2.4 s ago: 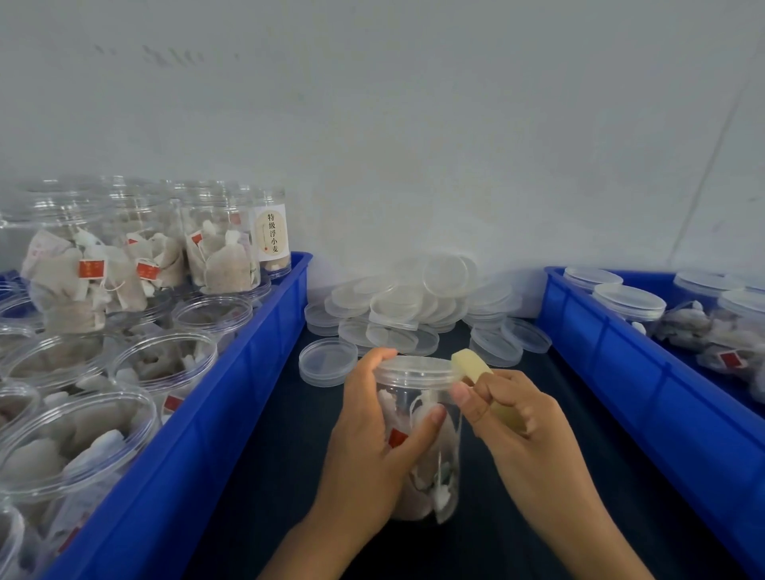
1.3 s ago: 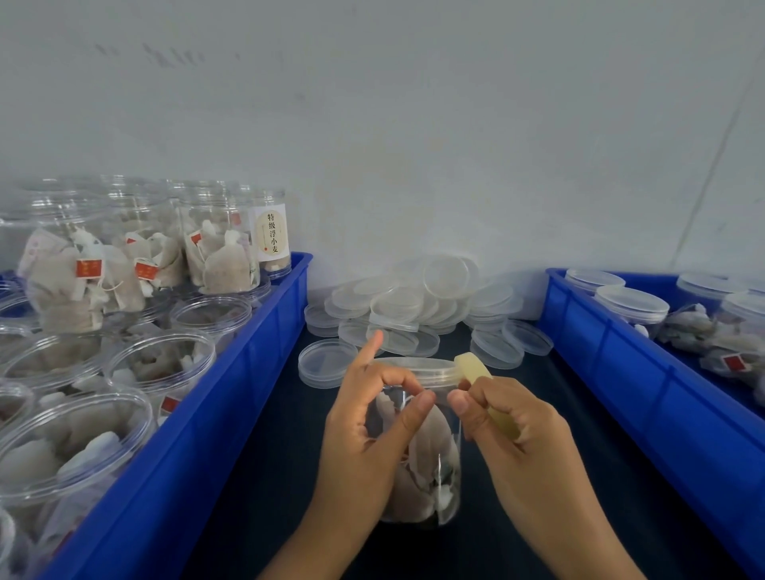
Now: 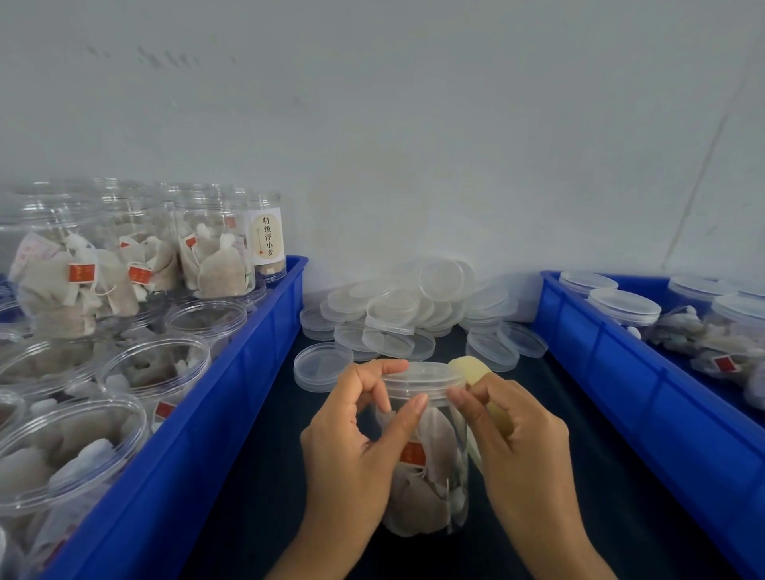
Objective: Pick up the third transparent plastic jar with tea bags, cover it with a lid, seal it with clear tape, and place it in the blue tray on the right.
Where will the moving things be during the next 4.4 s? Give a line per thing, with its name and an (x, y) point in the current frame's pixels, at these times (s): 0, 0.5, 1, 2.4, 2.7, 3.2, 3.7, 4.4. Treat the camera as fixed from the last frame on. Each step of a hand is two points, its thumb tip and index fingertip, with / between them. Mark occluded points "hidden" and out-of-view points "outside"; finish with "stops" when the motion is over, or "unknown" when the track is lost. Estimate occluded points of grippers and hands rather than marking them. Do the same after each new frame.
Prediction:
clear lidded plastic jar of tea bags: (422, 448) (419, 448) (420, 449) (392, 447) (396, 454) (398, 460) (402, 445) (379, 439)
roll of clear tape: (484, 410) (483, 416) (480, 416) (481, 414) (484, 401) (484, 406) (473, 414) (459, 424)
left hand: (423, 396)/(393, 409) (421, 393)/(419, 372) (422, 388)/(419, 372) (426, 425)/(390, 359) (422, 428)/(402, 368) (417, 428)/(396, 365) (391, 381)/(397, 359) (430, 410)/(371, 361)
right hand: (458, 397)/(448, 399) (461, 400)/(454, 419) (461, 389)/(458, 402) (481, 412)/(452, 369) (465, 398)/(457, 335) (460, 398)/(455, 333) (454, 399)/(439, 348) (439, 400)/(445, 422)

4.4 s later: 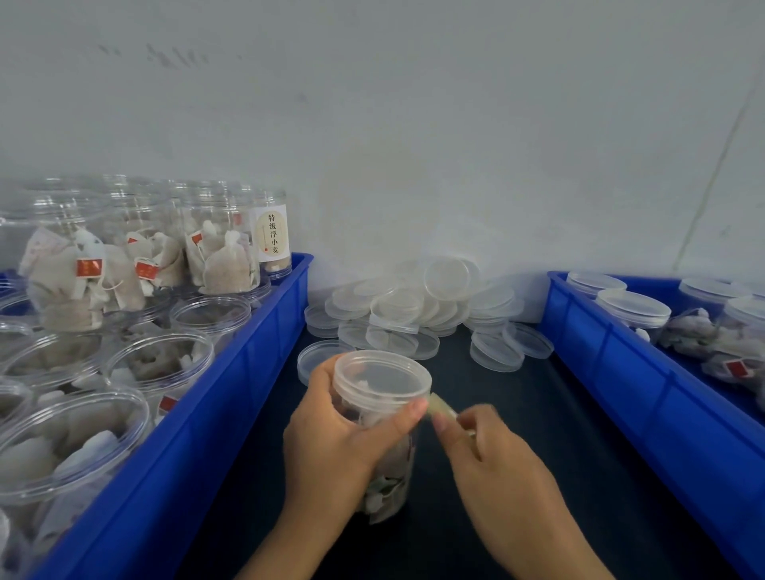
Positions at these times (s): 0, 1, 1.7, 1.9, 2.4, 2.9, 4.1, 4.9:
clear lidded plastic jar of tea bags: (379, 438) (395, 470) (403, 476) (401, 471) (392, 472) (363, 439) (386, 463) (362, 450)
roll of clear tape: (460, 425) (482, 392) (472, 402) (478, 387) (476, 389) (454, 424) hidden (442, 432)
left hand: (430, 410)/(373, 360) (412, 415)/(408, 387) (398, 417)/(392, 443) (395, 379)/(410, 409) (431, 418)/(406, 387) (419, 418)/(361, 351) (361, 369)/(403, 379) (422, 415)/(356, 351)
right hand: (440, 400)/(446, 422) (473, 406)/(475, 416) (446, 403)/(429, 344) (445, 403)/(412, 380) (425, 414)/(408, 342) (446, 409)/(443, 393) (450, 403)/(433, 348) (431, 409)/(433, 439)

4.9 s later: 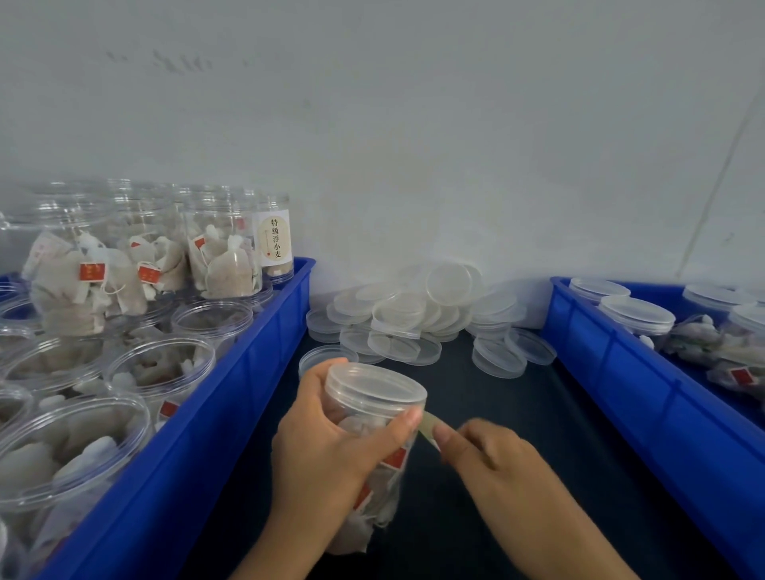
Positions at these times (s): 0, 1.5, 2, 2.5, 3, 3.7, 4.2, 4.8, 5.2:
clear lidded plastic jar of tea bags: (365, 458) (383, 465) (385, 458) (392, 450) (372, 449) (383, 466) (389, 473) (399, 465) (389, 467)
roll of clear tape: (445, 440) (465, 431) (466, 431) (459, 432) (452, 432) (477, 416) (471, 428) (478, 425) (464, 426)
left hand: (425, 423)/(358, 357) (414, 433)/(388, 375) (423, 442)/(394, 370) (411, 399)/(374, 342) (428, 421)/(363, 355) (420, 435)/(392, 371) (422, 444)/(401, 380) (405, 397)/(379, 353) (436, 435)/(375, 359)
right hand: (434, 416)/(436, 446) (448, 410)/(436, 351) (447, 413)/(439, 355) (438, 416)/(429, 357) (444, 416)/(439, 350) (472, 424)/(435, 359) (458, 425)/(426, 364) (454, 415)/(430, 356) (438, 414)/(425, 363)

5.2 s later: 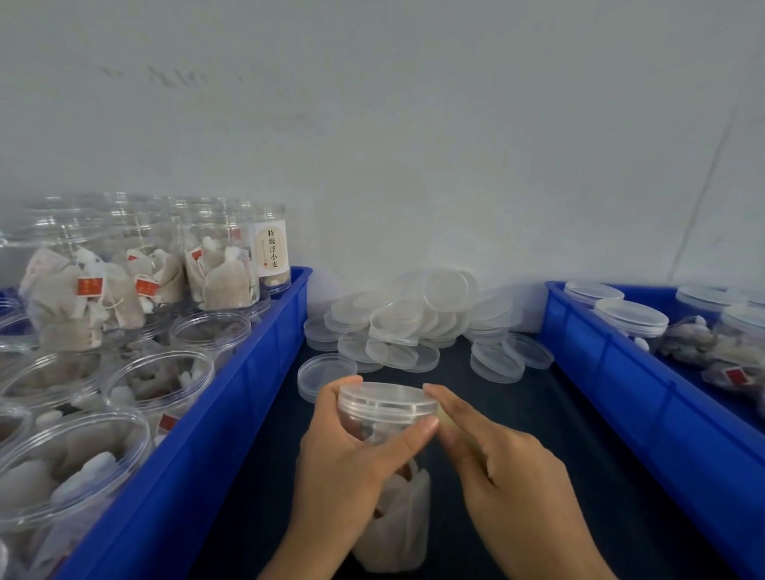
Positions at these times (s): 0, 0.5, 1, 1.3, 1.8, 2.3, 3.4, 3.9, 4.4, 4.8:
clear lidded plastic jar of tea bags: (388, 477) (379, 477) (387, 489) (388, 485) (368, 477) (378, 486) (386, 490) (375, 470) (382, 466) (385, 467)
roll of clear tape: (463, 434) (467, 426) (470, 435) (471, 443) (466, 437) (478, 431) (470, 439) (468, 436) (469, 446) (494, 428)
left hand: (435, 444)/(373, 368) (414, 458)/(387, 381) (411, 481)/(387, 386) (435, 449)/(364, 341) (389, 425)/(372, 372) (412, 462)/(387, 381) (430, 442)/(389, 365) (427, 463)/(379, 351) (450, 454)/(385, 346) (452, 449)/(394, 359)
right hand: (437, 422)/(422, 372) (446, 424)/(439, 363) (436, 430)/(416, 368) (429, 429)/(419, 369) (436, 458)/(425, 363) (455, 436)/(446, 370) (426, 434)/(406, 378) (443, 423)/(439, 392) (441, 430)/(413, 390) (438, 428)/(442, 446)

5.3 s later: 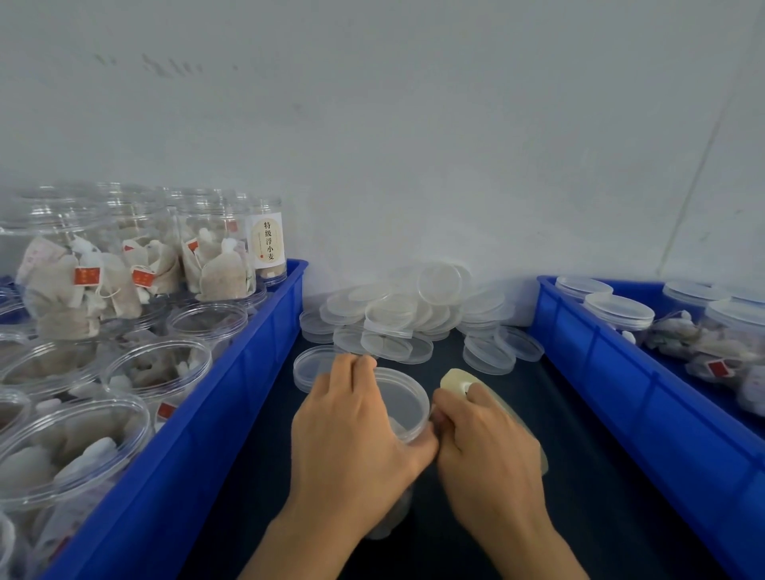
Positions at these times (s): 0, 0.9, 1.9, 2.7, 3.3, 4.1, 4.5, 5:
clear lidded plastic jar of tea bags: (380, 452) (382, 452) (384, 445) (418, 473) (390, 452) (366, 421) stops
roll of clear tape: (491, 421) (480, 418) (506, 417) (489, 402) (478, 391) (472, 401) (478, 397) (480, 395)
left hand: (451, 427)/(388, 349) (448, 428)/(388, 344) (442, 418)/(388, 343) (487, 473)/(438, 358) (449, 431)/(402, 339) (477, 386)/(466, 368) (463, 380)/(454, 374) (416, 337)/(388, 312)
right hand: (437, 406)/(427, 420) (442, 399)/(431, 413) (442, 393)/(444, 412) (445, 373)/(429, 380) (462, 384)/(469, 325) (465, 396)/(455, 358) (476, 414)/(455, 371) (476, 391)/(460, 385)

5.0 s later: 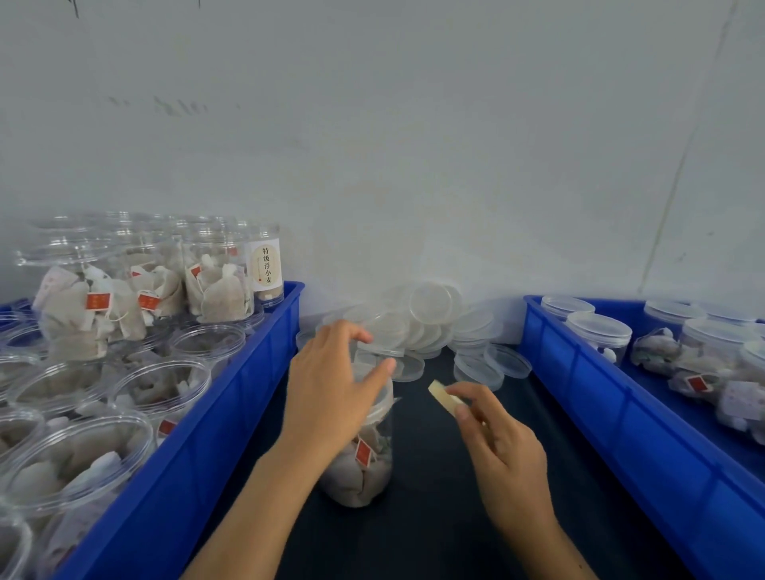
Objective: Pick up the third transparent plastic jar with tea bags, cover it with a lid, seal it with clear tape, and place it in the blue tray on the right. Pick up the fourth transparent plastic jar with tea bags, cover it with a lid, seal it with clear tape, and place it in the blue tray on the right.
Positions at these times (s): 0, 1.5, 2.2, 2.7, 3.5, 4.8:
clear lidded plastic jar of tea bags: (356, 438) (385, 462) (623, 293) (690, 352) (661, 375) hidden
roll of clear tape: (460, 410) (467, 448) (467, 448) (467, 448) (467, 448) hidden
left hand: (401, 356)/(375, 333) (416, 443)/(392, 391) (604, 270)/(581, 270) (676, 344)/(649, 303) (657, 376)/(625, 347) (231, 285)/(177, 281)
right hand: (456, 406)/(442, 402) (423, 402)/(399, 378) (591, 258)/(624, 230) (644, 330)/(686, 299) (622, 367)/(658, 338) (277, 271)/(263, 275)

